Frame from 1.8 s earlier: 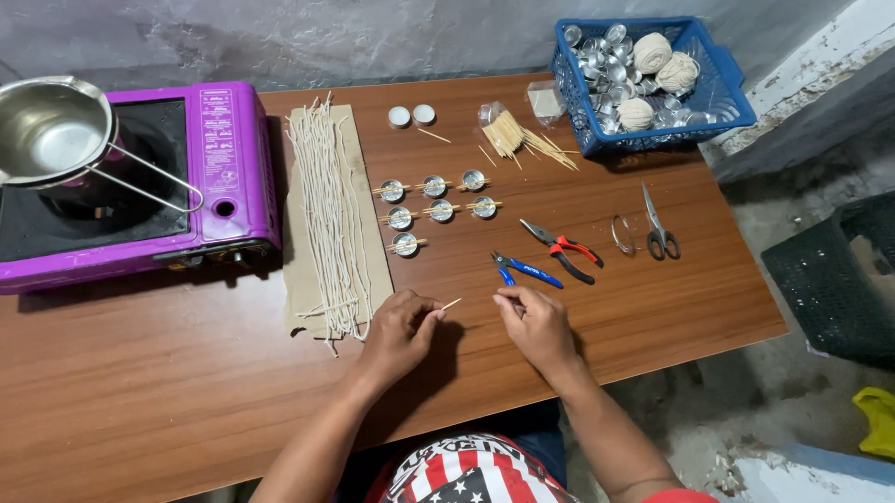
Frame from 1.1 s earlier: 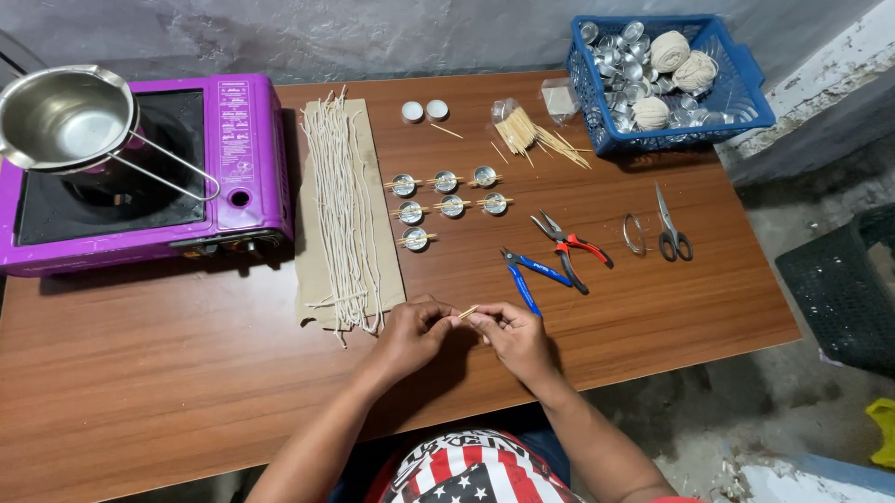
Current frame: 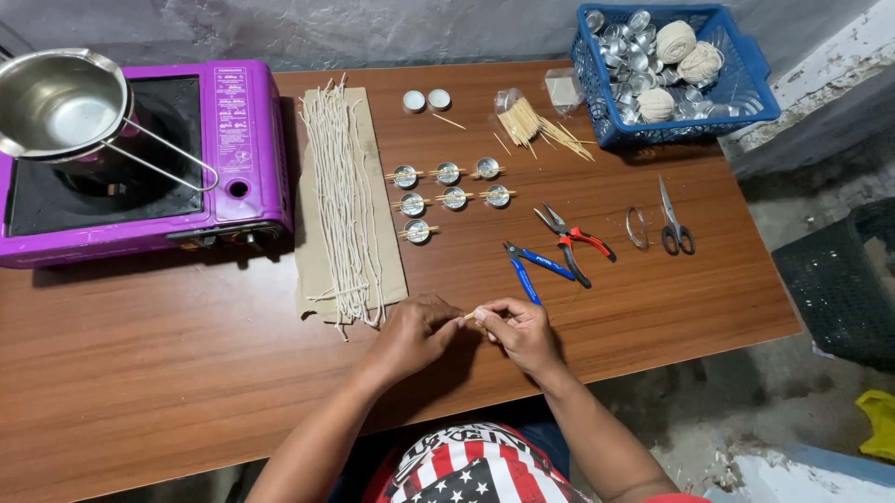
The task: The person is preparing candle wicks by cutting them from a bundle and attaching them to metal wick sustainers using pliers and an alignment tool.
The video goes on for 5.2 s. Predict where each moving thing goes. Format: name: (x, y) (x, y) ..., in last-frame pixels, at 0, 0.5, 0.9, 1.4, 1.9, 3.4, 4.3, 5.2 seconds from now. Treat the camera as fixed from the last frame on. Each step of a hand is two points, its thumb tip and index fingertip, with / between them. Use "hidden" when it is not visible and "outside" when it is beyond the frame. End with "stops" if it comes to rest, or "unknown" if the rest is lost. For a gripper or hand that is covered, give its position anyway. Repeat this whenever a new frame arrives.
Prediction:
wooden toothpicks with thin wire: (470, 316) (466, 307) (468, 312) (474, 330) (474, 339) (475, 333) (465, 311) (465, 330)
left hand: (460, 325)/(467, 318) (460, 317)/(463, 310) (461, 320)/(466, 314) (463, 340)/(472, 337) (458, 349)/(457, 349) (463, 340)/(470, 337) (455, 317)/(462, 314) (451, 344)/(449, 342)
right hand: (480, 317)/(479, 307) (468, 323)/(465, 316) (471, 327)/(466, 324) (473, 331)/(466, 325) (477, 333)/(475, 336) (469, 324)/(464, 328) (468, 321)/(464, 318) (463, 327)/(471, 326)

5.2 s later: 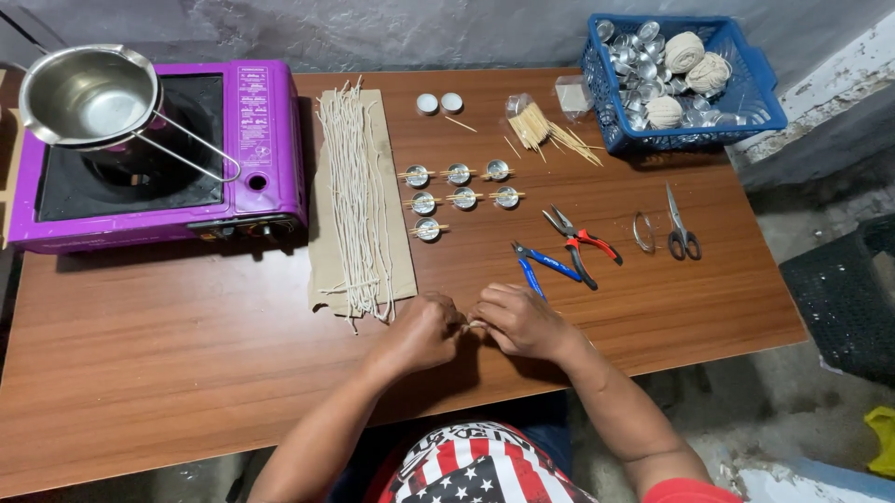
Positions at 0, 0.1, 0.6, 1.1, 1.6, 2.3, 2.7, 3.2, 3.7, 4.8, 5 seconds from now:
wooden toothpicks with thin wire: (473, 324) (471, 319) (475, 309) (474, 329) (474, 299) (461, 280) (471, 291) (472, 293) (474, 290) (467, 281) (467, 281)
blue-handled wire cutters: (537, 267) (537, 267) (537, 267) (537, 267) (537, 267) (537, 267) (538, 267) (553, 247) (670, 247) (489, 309) (487, 309)
left hand: (458, 338)/(456, 337) (460, 331)/(455, 331) (469, 321)/(476, 321) (467, 338)/(469, 338) (465, 312)/(474, 307) (464, 295)/(465, 287) (469, 303)/(474, 300) (468, 303)/(473, 301) (472, 302)/(476, 298) (469, 292)/(471, 287) (469, 293)/(473, 288)
right hand: (471, 321)/(479, 320) (468, 317)/(475, 316) (477, 314)/(475, 314) (474, 326)/(479, 325) (478, 315)/(477, 316) (571, 257)/(563, 253) (530, 289)/(548, 278) (550, 262)/(559, 256) (706, 268)/(674, 267) (479, 329)/(499, 335) (478, 328)/(498, 335)

